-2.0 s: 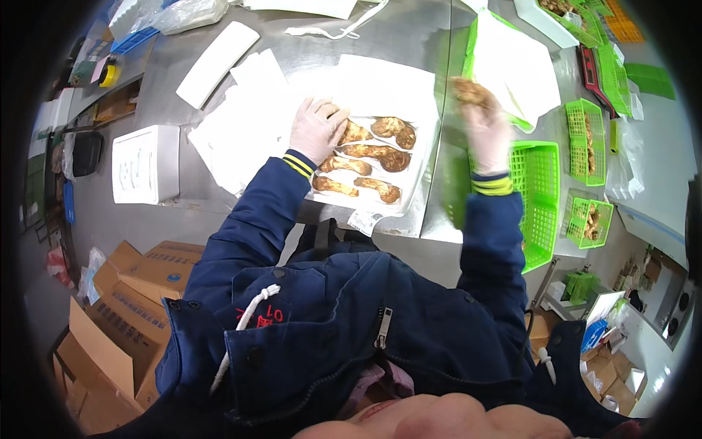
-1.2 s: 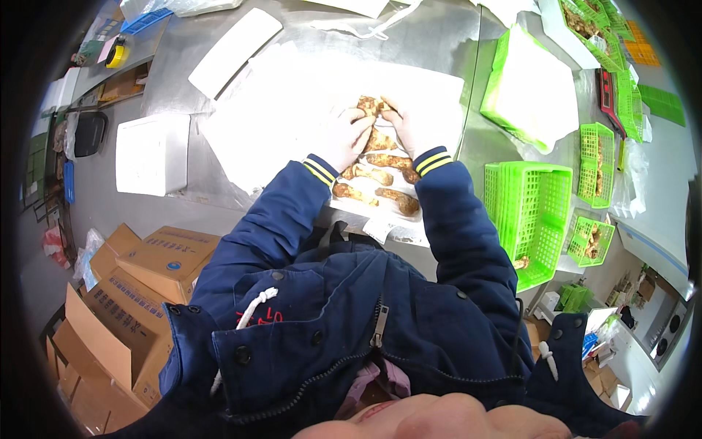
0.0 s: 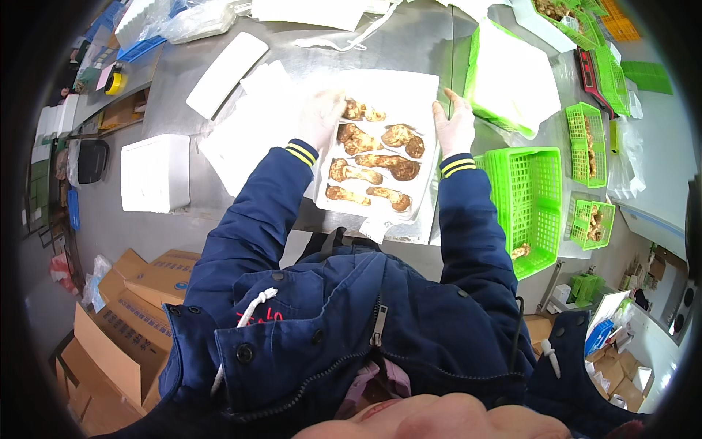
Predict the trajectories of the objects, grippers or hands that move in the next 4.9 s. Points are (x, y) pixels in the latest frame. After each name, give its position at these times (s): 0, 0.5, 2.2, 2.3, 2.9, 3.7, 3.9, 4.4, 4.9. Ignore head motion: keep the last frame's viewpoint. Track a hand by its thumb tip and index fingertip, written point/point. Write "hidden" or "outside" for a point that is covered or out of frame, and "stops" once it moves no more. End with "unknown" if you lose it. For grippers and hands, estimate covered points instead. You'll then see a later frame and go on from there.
slender brown mushroom: (520, 251) (520, 251) (520, 251) (520, 251) (504, 253) (536, 226) (537, 164) (406, 109) (406, 110)
white paper liner: (381, 132) (380, 132) (384, 149) (386, 151) stops
left hand: (345, 105)/(343, 93) (353, 97)/(351, 91) (376, 123)/(377, 104) (372, 124)/(374, 104) (364, 119)/(372, 105) (366, 118)/(371, 105) (369, 120)/(373, 106) (378, 122)/(380, 105) (383, 121)/(386, 106)
right hand: (431, 105)/(440, 94) (422, 107)/(421, 103) (458, 142)/(455, 126) (495, 158)/(497, 145) (519, 239)/(523, 241) (532, 222)/(538, 218) (531, 172)/(542, 162) (419, 121)/(420, 109) (416, 121)/(418, 112)

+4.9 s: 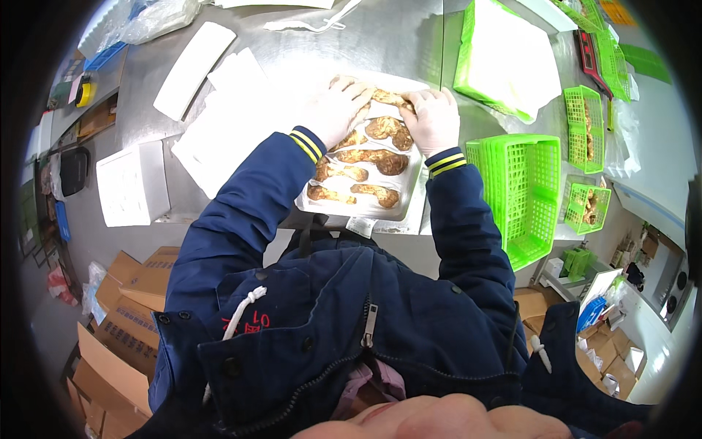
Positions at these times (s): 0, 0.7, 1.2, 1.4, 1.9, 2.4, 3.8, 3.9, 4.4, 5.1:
left hand: (367, 108)/(370, 91) (370, 111)/(381, 90) (360, 102)/(364, 76) (356, 103)/(354, 81) (315, 144)/(307, 116) (342, 131)/(330, 98) (353, 120)/(341, 85) (351, 120)/(339, 85) (341, 127)/(335, 97) (342, 126)/(336, 93)
right hand: (404, 107)/(405, 96) (404, 107)/(395, 97) (411, 100)/(399, 87) (413, 101)/(400, 88) (412, 134)/(421, 111) (353, 93)/(347, 79) (372, 124)/(373, 96) (372, 123)/(373, 95) (346, 118)/(342, 91) (397, 109)/(407, 84)

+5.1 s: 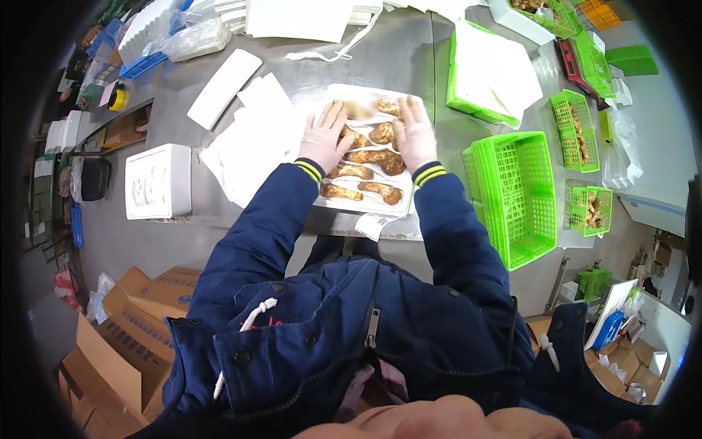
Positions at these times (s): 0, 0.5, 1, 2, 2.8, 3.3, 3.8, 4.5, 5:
white foam box: (370, 151) (370, 151) (370, 151) (370, 151) (370, 151) (370, 151) (370, 147) (379, 157) (221, 103)
white paper liner: (370, 147) (370, 147) (370, 147) (368, 145) (357, 124) (370, 147) (369, 143) (381, 153) (222, 92)
left hand: (350, 136)/(345, 108) (308, 185)/(302, 175) (297, 180)/(295, 174) (287, 157)/(296, 150) (348, 171)/(354, 169) (396, 224)/(415, 196) (336, 148)/(339, 154) (352, 172)/(330, 163) (189, 132)/(217, 122)
right hand: (396, 119)/(404, 98) (426, 174)/(429, 172) (419, 177)/(421, 165) (451, 171)/(445, 164) (375, 136)/(382, 119) (400, 142)/(410, 120) (405, 147)/(433, 134) (424, 129)/(414, 132) (293, 33)/(298, 33)

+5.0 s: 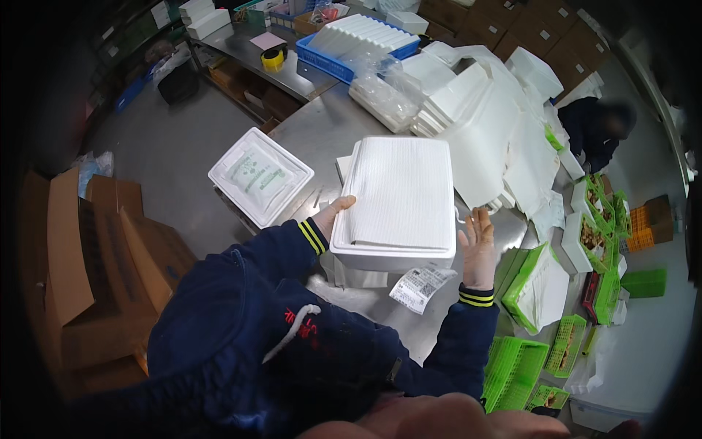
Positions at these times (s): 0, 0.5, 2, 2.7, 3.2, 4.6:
white foam box: (396, 203) (307, 85) (329, 99) stops
white paper liner: (399, 193) (305, 77) (327, 88) stops
stack of green plastic baskets: (513, 375) (513, 375) (513, 375) (505, 396) (516, 404) hidden
left hand: (354, 196)/(368, 204) (281, 92)/(289, 95) (315, 179)/(318, 173) (428, 278)/(429, 278) (441, 282)/(442, 284) (457, 275)/(455, 254)
right hand: (493, 222)/(480, 210) (470, 260)/(464, 258) (513, 375)/(529, 374) (484, 421)/(477, 419) unknown

